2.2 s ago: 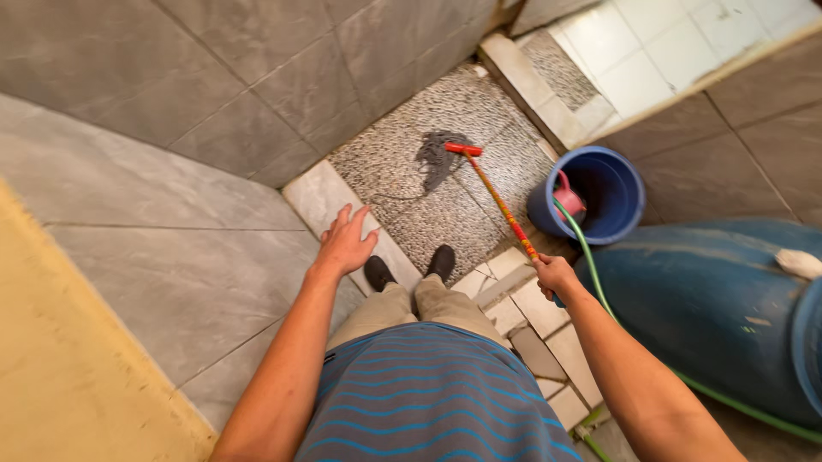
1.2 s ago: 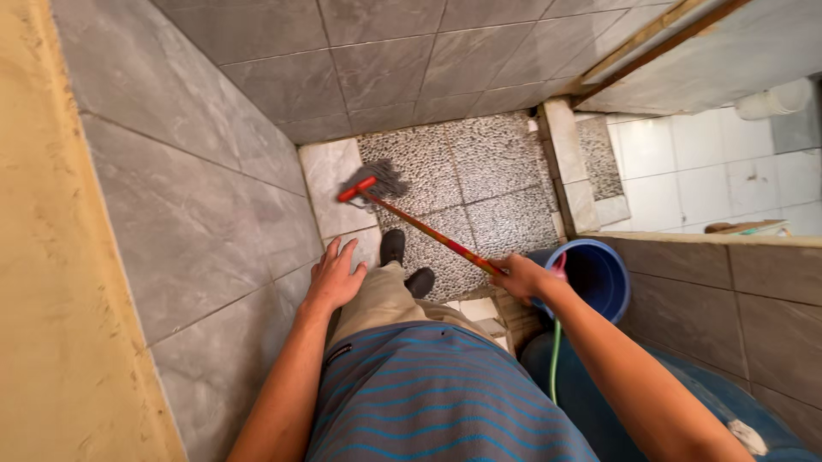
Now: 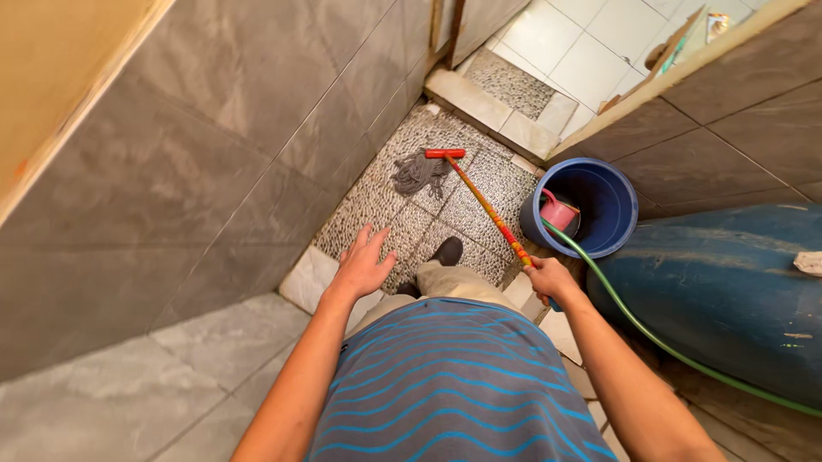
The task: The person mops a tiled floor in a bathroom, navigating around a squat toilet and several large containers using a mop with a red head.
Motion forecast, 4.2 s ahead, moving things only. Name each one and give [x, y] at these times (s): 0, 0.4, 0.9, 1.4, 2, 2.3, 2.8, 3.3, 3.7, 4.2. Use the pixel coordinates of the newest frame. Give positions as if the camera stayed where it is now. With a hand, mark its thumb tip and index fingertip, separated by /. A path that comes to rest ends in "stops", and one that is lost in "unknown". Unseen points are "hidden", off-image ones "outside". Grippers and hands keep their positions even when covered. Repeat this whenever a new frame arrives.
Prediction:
red-headed string mop with orange handle: [480, 199] [500, 182] [499, 232] [469, 212] [386, 342] [405, 319] [483, 189] [484, 176] [396, 281] [377, 281]
left hand: [394, 255]/[386, 228] [448, 195]/[447, 170] [456, 183]/[469, 169] [416, 167]/[440, 162] [395, 258]/[420, 261] [438, 212]/[459, 226] [499, 112]/[521, 124] [500, 109]/[523, 119] [501, 183]/[525, 198] [476, 195]/[496, 212]
right hand: [526, 268]/[527, 257] [539, 252]/[539, 244] [480, 337]/[487, 331] [405, 269]/[417, 269] [274, 372]/[283, 377] [301, 313]/[309, 322] [404, 220]/[416, 231] [387, 201]/[398, 215] [290, 250]/[286, 267] [267, 288]/[276, 302]

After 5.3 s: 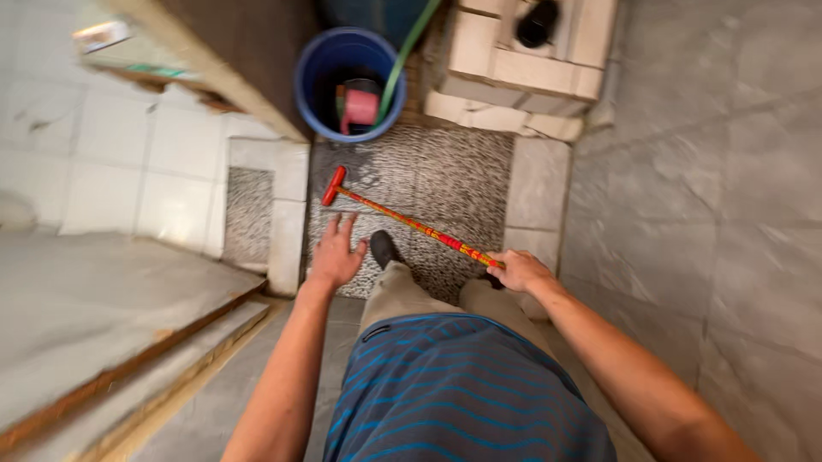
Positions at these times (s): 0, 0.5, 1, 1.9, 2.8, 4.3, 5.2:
red-headed string mop with orange handle: [405, 219] [562, 247] [621, 240] [652, 222] [456, 220] [528, 245] [490, 174]
left hand: [365, 241]/[353, 211] [452, 213]/[455, 182] [501, 224]/[506, 197] [572, 251]/[559, 220] [489, 289]/[462, 264] [413, 222]/[407, 184] [526, 204]/[503, 168]
right hand: [490, 271]/[491, 255] [600, 349]/[606, 345] [649, 338]/[653, 330] [754, 292]/[743, 268] [528, 242]/[520, 230] [626, 330]/[625, 310] [583, 200]/[571, 189]

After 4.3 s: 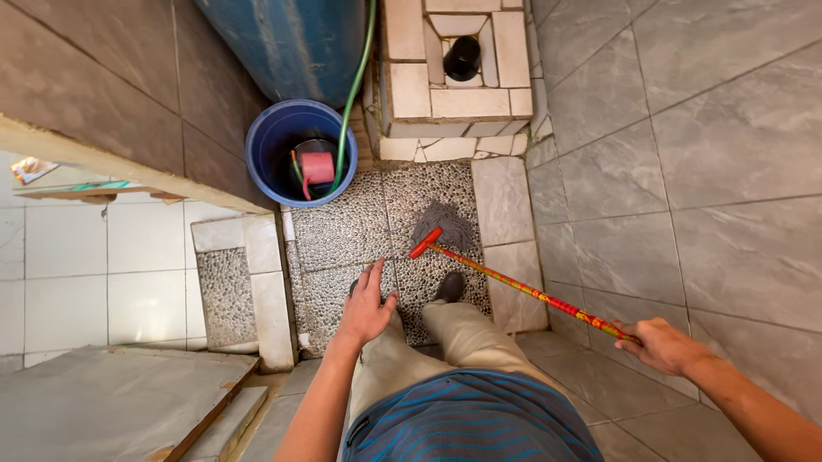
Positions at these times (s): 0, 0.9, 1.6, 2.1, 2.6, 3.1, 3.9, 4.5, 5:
red-headed string mop with orange handle: [507, 280] [455, 222] [463, 167] [398, 179] [478, 168] [572, 245] [403, 242] [402, 251] [550, 248]
left hand: [394, 294]/[379, 258] [495, 250]/[465, 222] [448, 241]/[411, 233] [501, 247]/[472, 271] [618, 243]/[603, 273] [652, 257]/[645, 286] [581, 241]/[588, 270] [597, 245]/[597, 279] [639, 232]/[641, 260]
right hand: [617, 344]/[611, 323] [545, 226]/[532, 217] [564, 121]/[545, 119] [451, 115]/[442, 118] [500, 64]/[475, 78] [538, 171]/[526, 184] [357, 150]/[344, 149] [385, 172]/[374, 166] [501, 181]/[492, 192]

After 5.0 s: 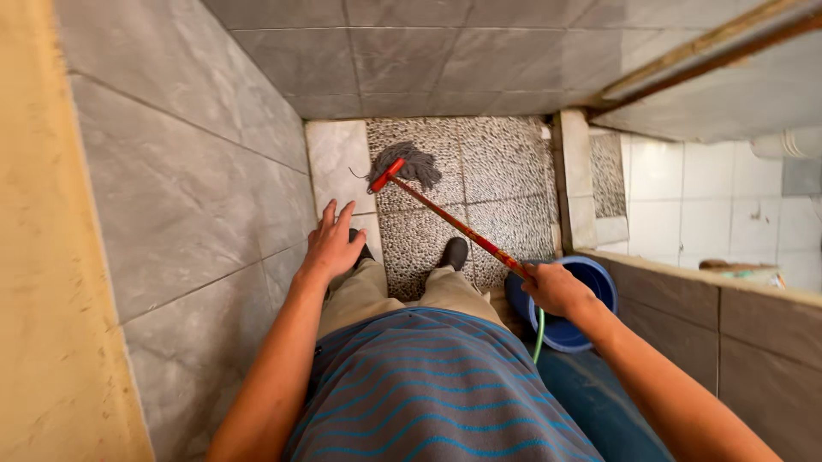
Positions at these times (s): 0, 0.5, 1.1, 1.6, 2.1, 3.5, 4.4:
red-headed string mop with orange handle: [446, 216] [418, 186] [643, 227] [657, 239] [671, 203] [699, 200] [736, 217]
left hand: [363, 232]/[350, 200] [407, 233]/[390, 203] [592, 197]/[596, 165] [620, 156]/[639, 133] [677, 138]/[689, 114] [728, 113]/[741, 95] [724, 162]/[732, 141]
right hand: [524, 283]/[524, 272] [494, 233]/[491, 226] [663, 334]/[649, 328] [629, 312]/[616, 308] [637, 239]/[630, 238] [668, 258]/[658, 257] [705, 263]/[705, 260]

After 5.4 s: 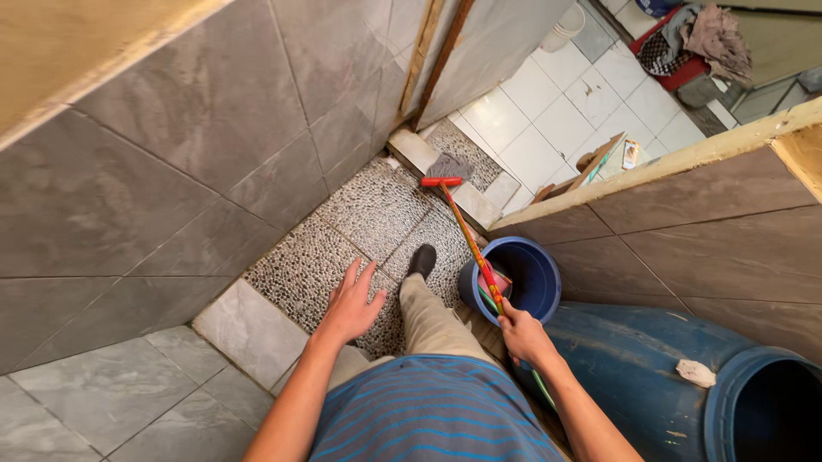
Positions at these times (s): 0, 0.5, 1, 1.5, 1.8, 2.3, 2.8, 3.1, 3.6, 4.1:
red-headed string mop with orange handle: [466, 232] [466, 199] [486, 184] [529, 277] [501, 302] [407, 346] [396, 275] [400, 274] [338, 350] [336, 342]
left hand: [384, 292]/[371, 260] [391, 270]/[374, 237] [447, 274]/[427, 245] [454, 307]/[441, 269] [403, 358]/[394, 318] [351, 371]/[333, 335] [327, 377]/[301, 347] [317, 410]/[284, 389] outside/[281, 453] outside
right hand: [500, 318]/[502, 297] [493, 257]/[494, 242] [526, 242]/[522, 230] [550, 356]/[548, 342] [512, 376]/[508, 364] [466, 405]/[458, 379] [475, 296]/[475, 287] [492, 292]/[493, 281] [421, 301]/[416, 292] [440, 307]/[436, 291]

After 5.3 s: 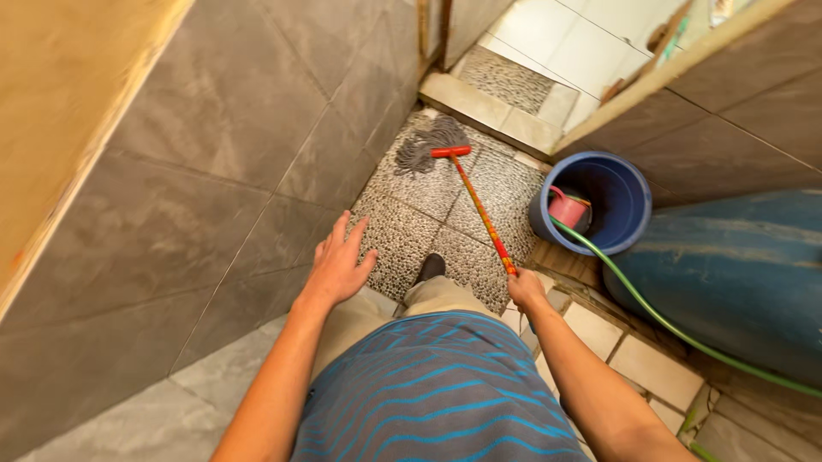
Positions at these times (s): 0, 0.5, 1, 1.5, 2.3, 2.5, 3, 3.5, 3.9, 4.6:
red-headed string mop with orange handle: [479, 207] [500, 235] [491, 189] [445, 252] [445, 299] [460, 281] [448, 281] [488, 220] [500, 180] [456, 215]
left hand: [374, 253]/[364, 216] [465, 188]/[475, 157] [476, 132]/[496, 114] [471, 164]/[498, 154] [431, 237]/[464, 228] [424, 228]/[458, 214] [424, 174]/[456, 159] [462, 125]/[491, 123] [507, 101]/[533, 109] [512, 113]/[537, 125]
right hand: [511, 276]/[510, 272] [516, 343]/[522, 329] [451, 273]/[464, 267] [369, 333]/[382, 335] [367, 340]/[378, 349] [394, 322]/[406, 331] [384, 349]/[393, 350] [430, 277]/[433, 281] [435, 223]/[434, 230] [363, 237]/[364, 248]

